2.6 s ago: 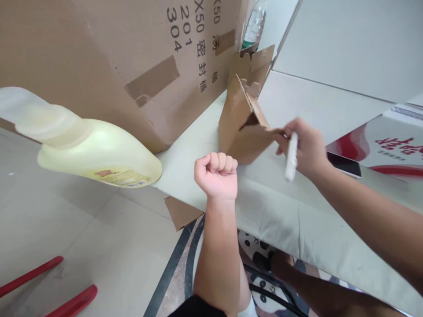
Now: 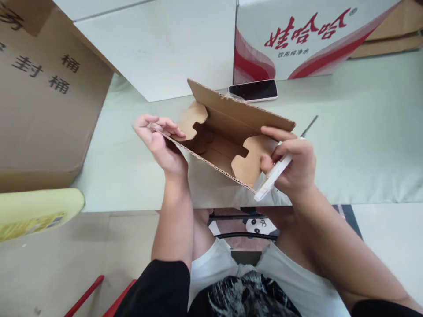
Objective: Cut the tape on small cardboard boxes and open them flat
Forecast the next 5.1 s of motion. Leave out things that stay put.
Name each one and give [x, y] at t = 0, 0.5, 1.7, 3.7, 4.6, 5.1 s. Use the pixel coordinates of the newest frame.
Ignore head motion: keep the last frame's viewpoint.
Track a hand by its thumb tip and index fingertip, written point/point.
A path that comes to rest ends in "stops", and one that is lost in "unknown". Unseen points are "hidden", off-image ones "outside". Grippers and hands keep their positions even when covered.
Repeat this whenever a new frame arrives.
small brown cardboard box: [225, 138] [220, 144] [220, 148] [252, 146] [241, 156] [249, 158]
white utility knife: [279, 170] [277, 177] [278, 184] [304, 168] [345, 156] [346, 161]
left hand: [156, 129]/[155, 125] [188, 131]/[166, 114] [198, 140]/[183, 114] [227, 149]/[221, 157] [226, 159]/[233, 139] [232, 163]/[242, 133]
right hand: [260, 156]/[273, 162] [258, 162]/[273, 161] [244, 176]/[263, 163] [272, 151]/[281, 141] [296, 125]/[301, 132] [287, 136]/[280, 140]

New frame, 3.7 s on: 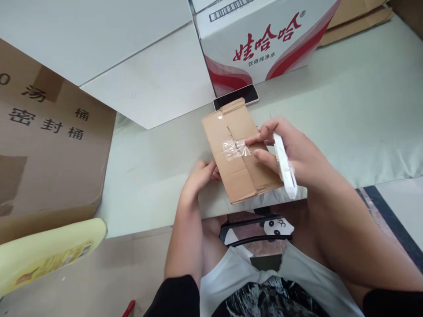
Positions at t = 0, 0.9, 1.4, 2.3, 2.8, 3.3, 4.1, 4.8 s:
small brown cardboard box: [239, 151] [228, 164] [233, 164] stops
white utility knife: [284, 165] [314, 148] [309, 155] [297, 162] [294, 157] [297, 154] [291, 150] [286, 150]
left hand: [220, 158]/[217, 165] [214, 169]/[219, 150] [219, 172]/[223, 144] [221, 173]/[224, 150] [221, 172]/[224, 150] [222, 171]/[224, 151] [221, 172]/[224, 150] [221, 170]/[222, 153]
right hand: [252, 155]/[260, 143] [265, 128]/[276, 132] [255, 141]/[254, 144] [239, 152]/[243, 154] [238, 153]/[241, 156] [243, 151]/[245, 155] [239, 152]/[240, 156] [236, 152]/[239, 157]

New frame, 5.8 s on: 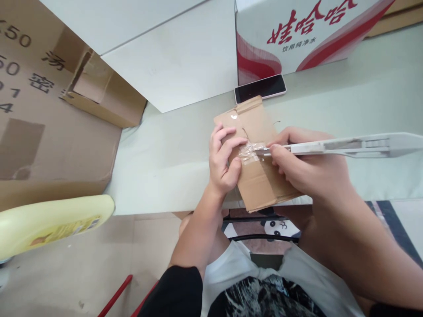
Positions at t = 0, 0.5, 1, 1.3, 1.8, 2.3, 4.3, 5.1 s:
small brown cardboard box: [254, 156] [254, 156] [254, 156] [254, 155] [255, 155] [255, 156] [242, 150] [248, 123]
white utility knife: [344, 147] [344, 152] [340, 156] [342, 157] [342, 153] [337, 155] [275, 193] [335, 154]
right hand: [268, 148]/[273, 160] [271, 151]/[277, 162] [278, 152]/[282, 163] [286, 154]/[285, 161] [280, 151]/[283, 162] [284, 153]/[282, 163] [254, 171]/[256, 180] [291, 137]/[310, 129]

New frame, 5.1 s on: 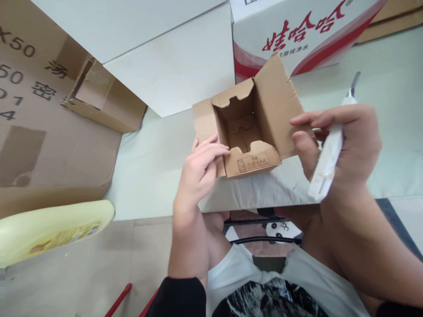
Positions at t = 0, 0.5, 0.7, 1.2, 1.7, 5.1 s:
small brown cardboard box: [246, 126] [230, 123] [210, 123] [227, 123] [245, 129] [257, 155]
white utility knife: [330, 154] [341, 151] [318, 142] [303, 147] [317, 140] [334, 125]
left hand: [211, 157]/[227, 156] [227, 163]/[204, 156] [191, 144]/[176, 141] [195, 151]/[189, 138] [203, 152]/[197, 141] [194, 133]/[210, 134]
right hand: [288, 139]/[306, 131] [292, 136]/[307, 125] [284, 129]/[297, 123] [274, 142]/[299, 131] [276, 139]/[312, 123] [298, 125]/[317, 120]

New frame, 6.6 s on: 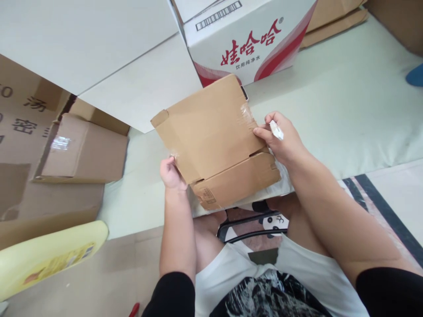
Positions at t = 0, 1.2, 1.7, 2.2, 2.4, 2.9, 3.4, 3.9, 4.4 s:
small brown cardboard box: [217, 144] [219, 143] [221, 143] [222, 141] [221, 141] [219, 143] [184, 129] [205, 134] [204, 130]
white utility knife: [276, 130] [275, 131] [276, 130] [276, 129] [277, 129] [273, 132] [275, 134] [261, 144] [267, 157]
left hand: [172, 155]/[176, 151] [171, 152]/[180, 151] [182, 149]/[182, 150] [192, 151]/[185, 153] [185, 149]/[183, 154] [176, 148]/[179, 152] [154, 152]/[152, 151] [159, 150]/[159, 153] [137, 159]/[158, 154]
right hand: [252, 133]/[267, 125] [254, 133]/[268, 124] [254, 132]/[268, 124] [254, 131]/[269, 123] [254, 132]/[269, 124] [250, 133]/[265, 126] [245, 137]/[248, 134] [231, 143]/[236, 139] [234, 150]/[242, 148]

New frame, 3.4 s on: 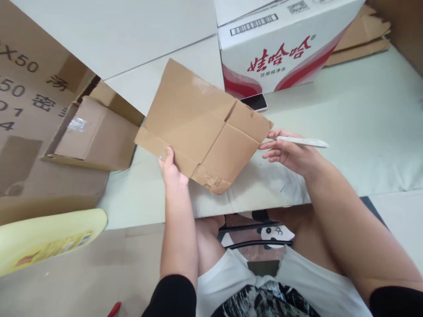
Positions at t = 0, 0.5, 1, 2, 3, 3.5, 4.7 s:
small brown cardboard box: [200, 126] [220, 134] [221, 129] outside [373, 18] stops
white utility knife: [301, 142] [286, 150] [292, 163] outside [243, 167] [266, 160] [294, 168]
brown cardboard box with taped flap: [94, 135] [94, 135] [94, 135] [94, 135] [119, 154] [132, 164] [223, 166]
left hand: [173, 143]/[169, 143] [178, 143]/[174, 147] [157, 149]/[174, 146] [195, 144]/[201, 150] unknown
right hand: [270, 141]/[270, 139] [256, 144]/[257, 143] [257, 152]/[263, 151] outside [231, 161]/[232, 158] [253, 152]/[254, 151] [255, 161]/[272, 151]

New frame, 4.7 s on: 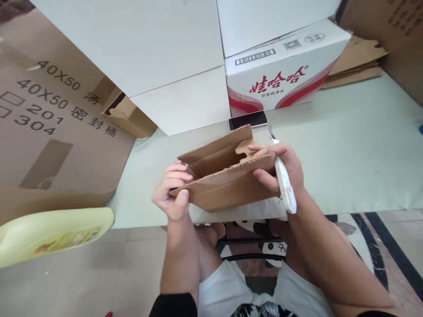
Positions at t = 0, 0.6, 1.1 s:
white utility knife: [283, 179] [295, 180] [299, 180]
brown cardboard box with taped flap: [225, 174] [233, 168] [231, 173]
left hand: [185, 188]/[183, 186] [186, 171]/[181, 163] [181, 183]/[182, 165]
right hand: [250, 170]/[265, 163] [272, 166]/[269, 164] [279, 172]/[273, 167]

